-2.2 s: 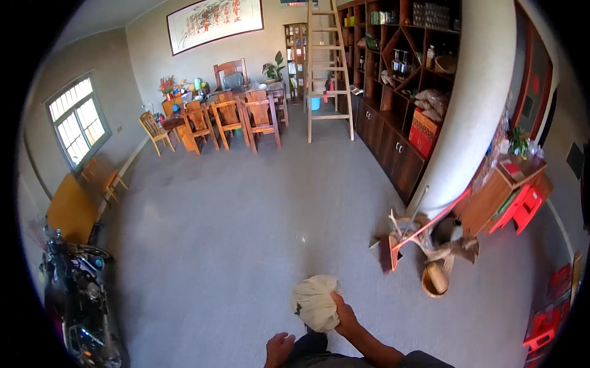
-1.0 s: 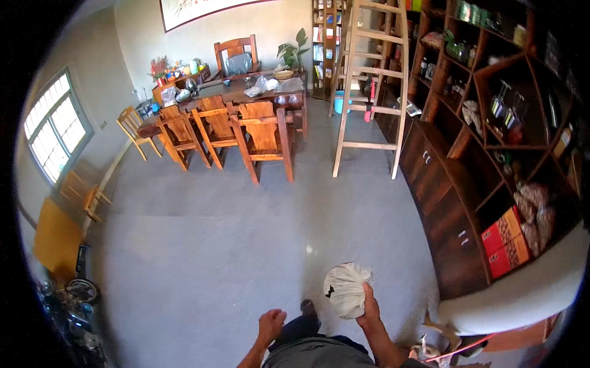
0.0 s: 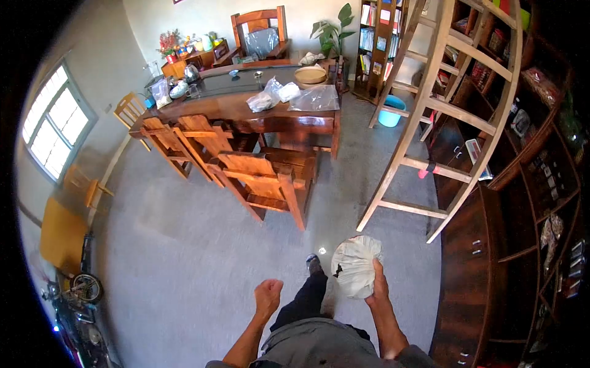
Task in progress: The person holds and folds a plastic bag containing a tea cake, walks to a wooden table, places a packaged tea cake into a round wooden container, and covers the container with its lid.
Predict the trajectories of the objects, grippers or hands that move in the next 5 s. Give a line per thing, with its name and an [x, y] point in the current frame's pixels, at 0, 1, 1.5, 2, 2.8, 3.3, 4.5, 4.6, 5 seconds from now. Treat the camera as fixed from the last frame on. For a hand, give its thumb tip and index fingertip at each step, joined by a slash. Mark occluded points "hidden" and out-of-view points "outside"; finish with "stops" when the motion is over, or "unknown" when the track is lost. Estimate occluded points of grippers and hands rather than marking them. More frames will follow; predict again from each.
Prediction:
round paper-wrapped tea cake: [357, 267] [364, 130] [371, 112] [342, 99] [336, 95] [329, 96] [340, 101] stops
clear zip plastic bag: [314, 98] [314, 98] [316, 98] [313, 79] [311, 88] [311, 88] [312, 93] stops
left hand: [280, 283]/[278, 286] [331, 110]/[327, 113] [339, 101]/[336, 98] [320, 81]/[319, 82] [328, 94]/[327, 90] [322, 100]/[320, 97] [333, 83]/[331, 83] [334, 85]/[333, 86] [334, 88]/[334, 89]
right hand: [376, 259]/[362, 256] [375, 121]/[367, 128] [377, 104]/[374, 113] [345, 93]/[344, 99] [333, 89]/[335, 95] [331, 89]/[330, 95] [338, 96]/[334, 101] stops

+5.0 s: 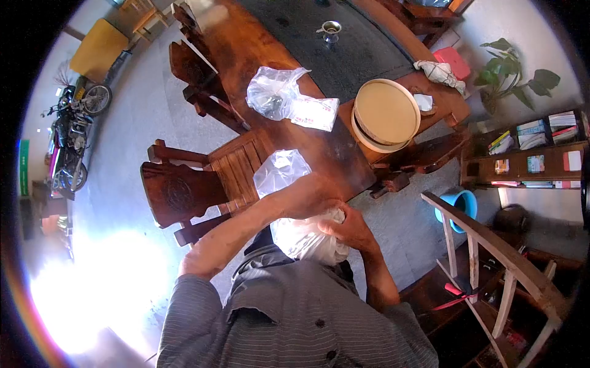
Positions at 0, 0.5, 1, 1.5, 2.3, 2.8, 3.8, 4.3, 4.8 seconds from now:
round paper-wrapped tea cake: [311, 235] [327, 217] [324, 213] [313, 227] [321, 224] [328, 209] [295, 223] [288, 219] [311, 205]
clear zip plastic bag: [284, 177] [304, 179] [298, 180] [298, 194] [304, 192] [332, 170] [297, 192] [298, 196] [317, 198]
left hand: [335, 205]/[338, 203] [284, 204]/[279, 195] [290, 224]/[286, 220] [280, 247]/[275, 247] [290, 255]/[289, 259] [268, 202]/[281, 201] [279, 217]/[291, 215] [271, 212]/[280, 212] [279, 213]/[284, 206]
right hand: [320, 225]/[322, 208] [340, 212]/[334, 205] [340, 205]/[335, 201] [328, 221]/[325, 217] [335, 220]/[328, 219] [343, 210]/[344, 202] [325, 221]/[328, 219] [305, 238]/[314, 244] [321, 219]/[324, 227]

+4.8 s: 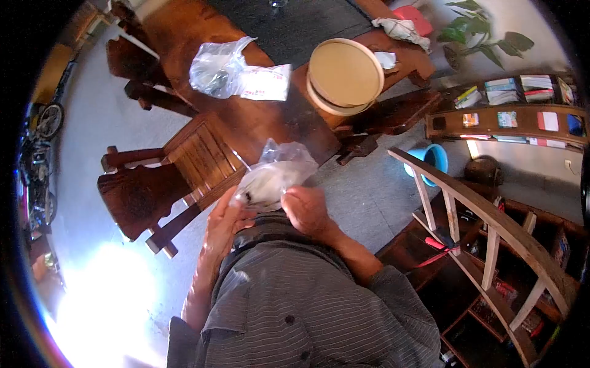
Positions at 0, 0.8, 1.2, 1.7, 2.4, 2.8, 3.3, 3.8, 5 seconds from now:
round paper-wrapped tea cake: [272, 182] [258, 167] [273, 157] [261, 151] [278, 173] [282, 166] [262, 169] [253, 168] [269, 180]
clear zip plastic bag: [276, 175] [256, 165] [282, 148] [253, 139] [281, 164] [279, 160] [265, 165] [250, 166] [267, 179]
left hand: [237, 199]/[242, 189] [214, 181]/[211, 169] [232, 168]/[229, 160] [235, 169]/[235, 160] [234, 173]/[241, 171] [226, 160]/[224, 156] [212, 165]/[205, 161] [233, 189]/[222, 134] [257, 196]/[253, 189]
right hand: [286, 198]/[291, 206] [324, 160]/[321, 182] [342, 126]/[333, 147] [290, 95]/[291, 62] [323, 140]/[308, 141] [324, 157]/[318, 155] [325, 167]/[326, 162] [303, 187]/[307, 184] [306, 202]/[307, 199]

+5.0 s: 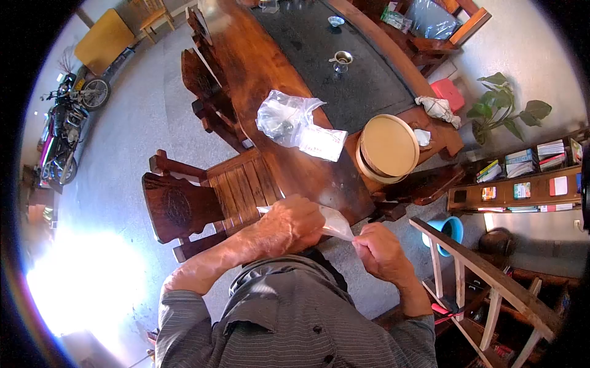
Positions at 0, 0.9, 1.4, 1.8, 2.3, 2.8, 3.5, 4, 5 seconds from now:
round paper-wrapped tea cake: [330, 223] [331, 219] [332, 218] [330, 213] [332, 211] [311, 215] hidden hidden hidden
clear zip plastic bag: [328, 222] [333, 218] [335, 216] [333, 211] [336, 209] [339, 204] [397, 225] [370, 219] hidden
left hand: [317, 233]/[317, 226] [282, 210]/[286, 204] [289, 207]/[283, 203] [289, 199]/[288, 196] [303, 229]/[310, 222] [300, 226]/[305, 213] [351, 230]/[354, 226] [338, 234]/[341, 230] unknown
right hand: [354, 246]/[357, 243] [376, 238]/[380, 237] [381, 230]/[384, 229] [383, 222]/[386, 220] [364, 226]/[369, 211] [319, 230]/[325, 225] [324, 255]/[321, 226] [302, 221]/[311, 216] unknown

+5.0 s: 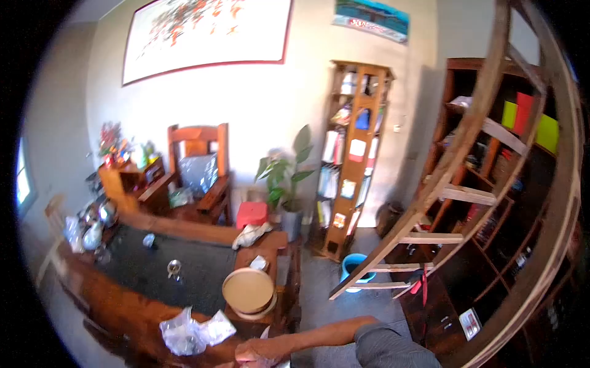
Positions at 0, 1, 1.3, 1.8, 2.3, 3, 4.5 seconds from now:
round paper-wrapped tea cake: hidden [259, 361] [262, 362] [264, 360] [250, 351] [239, 358] [269, 302]
clear zip plastic bag: hidden [259, 358] [260, 358] [262, 355] [251, 346] [229, 353] [266, 296]

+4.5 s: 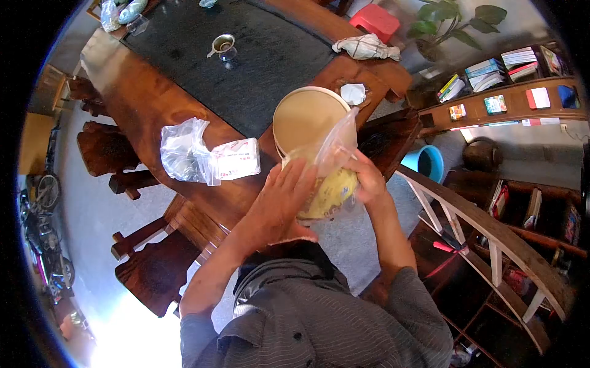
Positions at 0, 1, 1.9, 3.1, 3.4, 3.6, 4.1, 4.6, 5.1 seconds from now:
round paper-wrapped tea cake: [324, 189] [325, 124] [319, 130] [339, 126] [326, 119] [316, 122] stops
clear zip plastic bag: [327, 175] [326, 117] [318, 124] [333, 119] [327, 109] [316, 113] [313, 115] [301, 108] [299, 117]
left hand: [311, 230]/[314, 166] [313, 124]/[313, 115] [301, 108]/[298, 104] [331, 154]/[327, 133] [309, 163]/[318, 147] [312, 165]/[314, 144] [285, 99]/[279, 96] [260, 105]/[264, 105] [261, 106]/[263, 105]
right hand: [342, 158]/[333, 143] [357, 84]/[341, 93] [310, 102]/[310, 103] [377, 124]/[352, 113] [380, 98]/[345, 96] [330, 112]/[338, 109] [316, 112]/[341, 94] [306, 101]/[319, 84] [291, 108]/[296, 101]

